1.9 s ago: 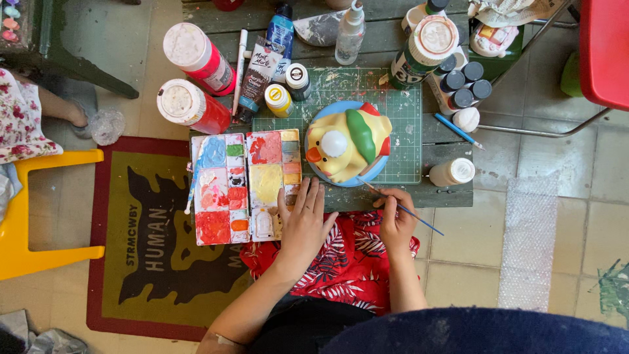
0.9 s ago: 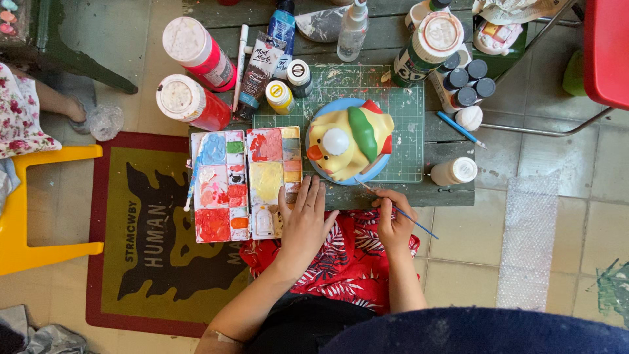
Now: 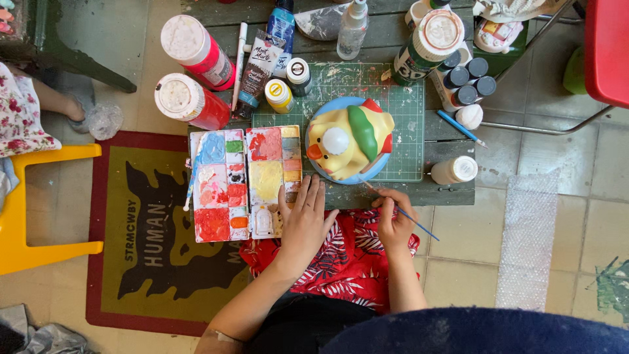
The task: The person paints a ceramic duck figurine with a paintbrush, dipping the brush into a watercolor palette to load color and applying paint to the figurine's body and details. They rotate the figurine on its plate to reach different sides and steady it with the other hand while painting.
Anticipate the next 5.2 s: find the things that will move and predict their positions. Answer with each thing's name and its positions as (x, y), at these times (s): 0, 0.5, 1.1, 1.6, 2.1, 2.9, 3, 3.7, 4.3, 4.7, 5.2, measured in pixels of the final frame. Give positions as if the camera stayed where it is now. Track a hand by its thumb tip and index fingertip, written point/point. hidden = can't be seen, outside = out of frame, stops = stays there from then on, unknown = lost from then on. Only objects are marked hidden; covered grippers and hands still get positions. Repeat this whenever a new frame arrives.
yellow ceramic duck figurine with blue base: (350, 140) (350, 140) (350, 140) (350, 140) (350, 140) (367, 134) (367, 133) (365, 128) stops
thin dark blue paintbrush: (401, 210) (399, 211) (407, 212) (415, 208) (430, 206) (472, 248) (474, 251) (448, 225) (446, 186) (435, 184) (445, 190)
left hand: (336, 211)/(319, 185) (336, 211)/(319, 185) (337, 211)/(320, 185) (336, 209)/(319, 183) (342, 215)/(326, 186) (367, 143)/(375, 118) (368, 139)/(376, 116) (363, 130)/(366, 94) (367, 122)/(364, 91) (367, 122)/(367, 92) (369, 124)/(370, 93)
right hand: (388, 198)/(383, 193) (388, 196)/(383, 191) (396, 197)/(392, 192) (400, 195)/(393, 191) (426, 193)/(417, 189) (470, 235)/(459, 230) (471, 238)/(461, 232) (432, 207)/(436, 203) (433, 169)/(432, 163) (425, 170)/(424, 163) (433, 173)/(430, 168)

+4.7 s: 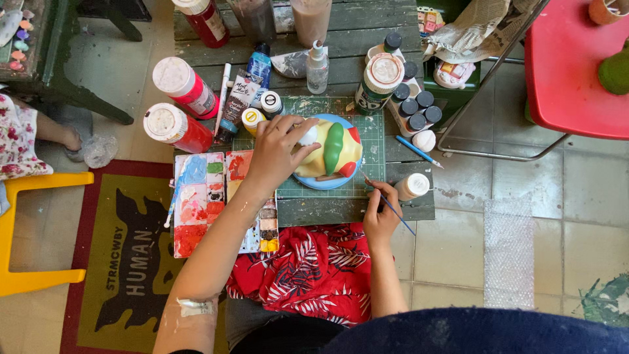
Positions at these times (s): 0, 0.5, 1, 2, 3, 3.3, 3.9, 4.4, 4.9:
thin dark blue paintbrush: (387, 203) (396, 208) (399, 209) (391, 210) (331, 216) (336, 218) (331, 216) (346, 222) (374, 234)
left hand: (318, 148)/(316, 122) (319, 149)/(318, 123) (318, 150)/(323, 125) (320, 144)/(323, 114) (219, 204)/(216, 196) (212, 208)/(210, 200) (238, 206)/(235, 197) (246, 179)/(241, 162) (298, 141)/(313, 116)
right hand: (378, 190)/(377, 184) (385, 192)/(383, 189) (389, 196)/(386, 192) (375, 194)/(372, 191) (319, 204)/(317, 199) (324, 205)/(321, 201) (319, 204)/(315, 198) (333, 206)/(331, 200) (363, 220)/(362, 216)

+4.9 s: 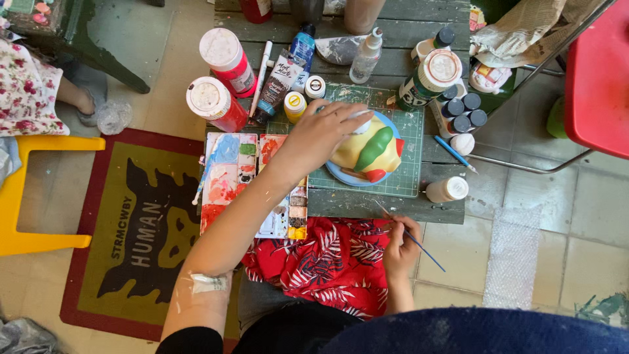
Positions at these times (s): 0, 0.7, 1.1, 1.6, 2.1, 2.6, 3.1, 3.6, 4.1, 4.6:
yellow ceramic duck figurine with blue base: (364, 146) (364, 163) (363, 153) (374, 151) (388, 143) (393, 141) (394, 143) (400, 131) (398, 142) (365, 146)
thin dark blue paintbrush: (409, 235) (431, 250) (437, 256) (437, 255) (433, 246) (430, 243) (428, 246) (424, 246) (417, 241) (414, 237)
left hand: (350, 136)/(372, 113) (353, 165)/(356, 139) (381, 161)/(363, 136) (409, 160)/(384, 143) (419, 115)/(387, 109) (418, 108)/(390, 102) (427, 122)/(402, 109) (413, 90)/(382, 86) (412, 119)/(385, 113) (414, 149)/(388, 136)
right hand: (399, 221)/(397, 217) (424, 236)/(420, 232) (432, 241)/(427, 237) (431, 241)/(426, 237) (428, 233)/(422, 228) (424, 231)/(417, 227) (420, 234)/(412, 231) (416, 233)/(408, 230) (407, 225)/(407, 223) (399, 218)/(398, 216)

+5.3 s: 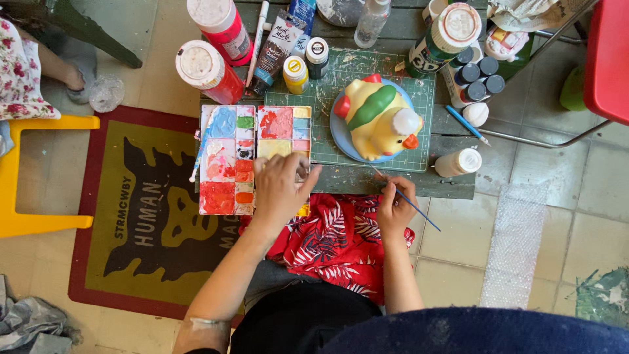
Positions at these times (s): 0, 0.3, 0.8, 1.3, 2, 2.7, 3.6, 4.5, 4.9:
thin dark blue paintbrush: (406, 199) (405, 197) (414, 200) (324, 168) (236, 119) (383, 213) (385, 194) (390, 196) (399, 201)
left hand: (320, 168)/(305, 165) (308, 186)/(297, 183) (276, 183)/(265, 183) (191, 178)/(185, 179) (174, 186)/(167, 185) (313, 194)/(306, 179) (326, 182)/(327, 165) stops
right hand: (392, 182)/(392, 179) (391, 181)/(392, 178) (402, 183)/(402, 181) (310, 163)/(312, 160) (223, 116)/(226, 114) (376, 200)/(375, 201) (374, 176)/(374, 174) (380, 178)/(378, 174) (390, 182)/(389, 176)

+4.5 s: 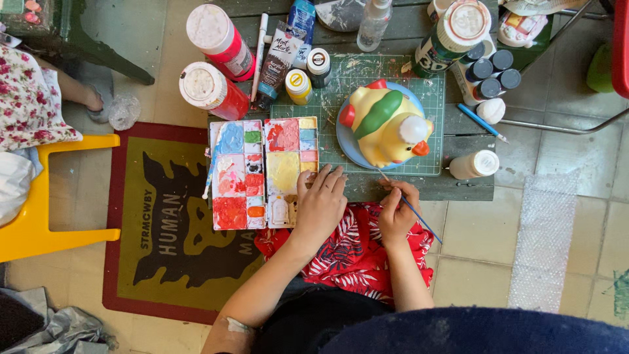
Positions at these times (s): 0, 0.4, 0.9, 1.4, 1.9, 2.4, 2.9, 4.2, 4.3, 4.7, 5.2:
yellow ceramic duck figurine with blue base: (383, 125) (383, 125) (383, 125) (408, 129) (405, 130) (392, 102) stops
thin dark blue paintbrush: (408, 205) (418, 209) (434, 209) (442, 213) (447, 205) (438, 178) (436, 176) (435, 185) (439, 186) (436, 179) (415, 186)
left hand: (340, 194)/(341, 178) (341, 194)/(342, 178) (395, 154)/(425, 124) (432, 127)/(442, 118) (429, 125)/(437, 84) (355, 191)/(351, 168) (362, 196)/(347, 166) stops
right hand: (397, 186)/(394, 182) (408, 190)/(406, 184) (426, 188)/(420, 184) (439, 192)/(430, 187) (431, 180)/(425, 180) (419, 162)/(414, 163) (419, 159)/(415, 159) (416, 164)/(409, 163) (421, 164)/(415, 164) (423, 162)/(416, 160) (394, 167)/(391, 166)

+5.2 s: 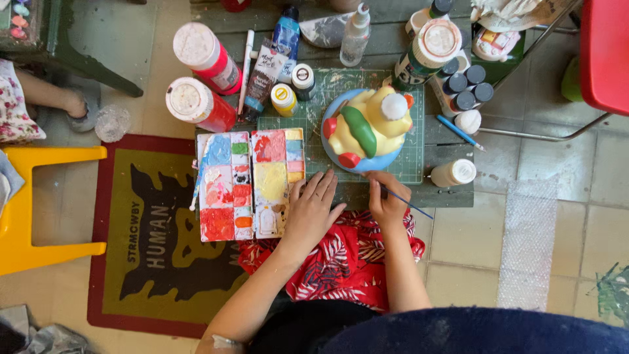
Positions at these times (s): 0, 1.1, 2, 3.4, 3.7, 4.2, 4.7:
thin dark blue paintbrush: (396, 196) (406, 195) (407, 186) (487, 153) (476, 159) (474, 161) (470, 163)
small dark green slatted wooden table: (335, 90) (335, 90) (335, 90) (343, 69) (338, 66) stops
left hand: (343, 206)/(332, 177) (346, 202)/(335, 174) (350, 199)/(333, 164) (211, 165)/(222, 155) (205, 160)/(213, 149) (204, 162)/(211, 151) (200, 152)/(209, 140)
right hand: (375, 178)/(372, 177) (389, 179)/(383, 177) (390, 169)/(382, 170) (495, 129)/(488, 127) (485, 136)/(478, 133) stops

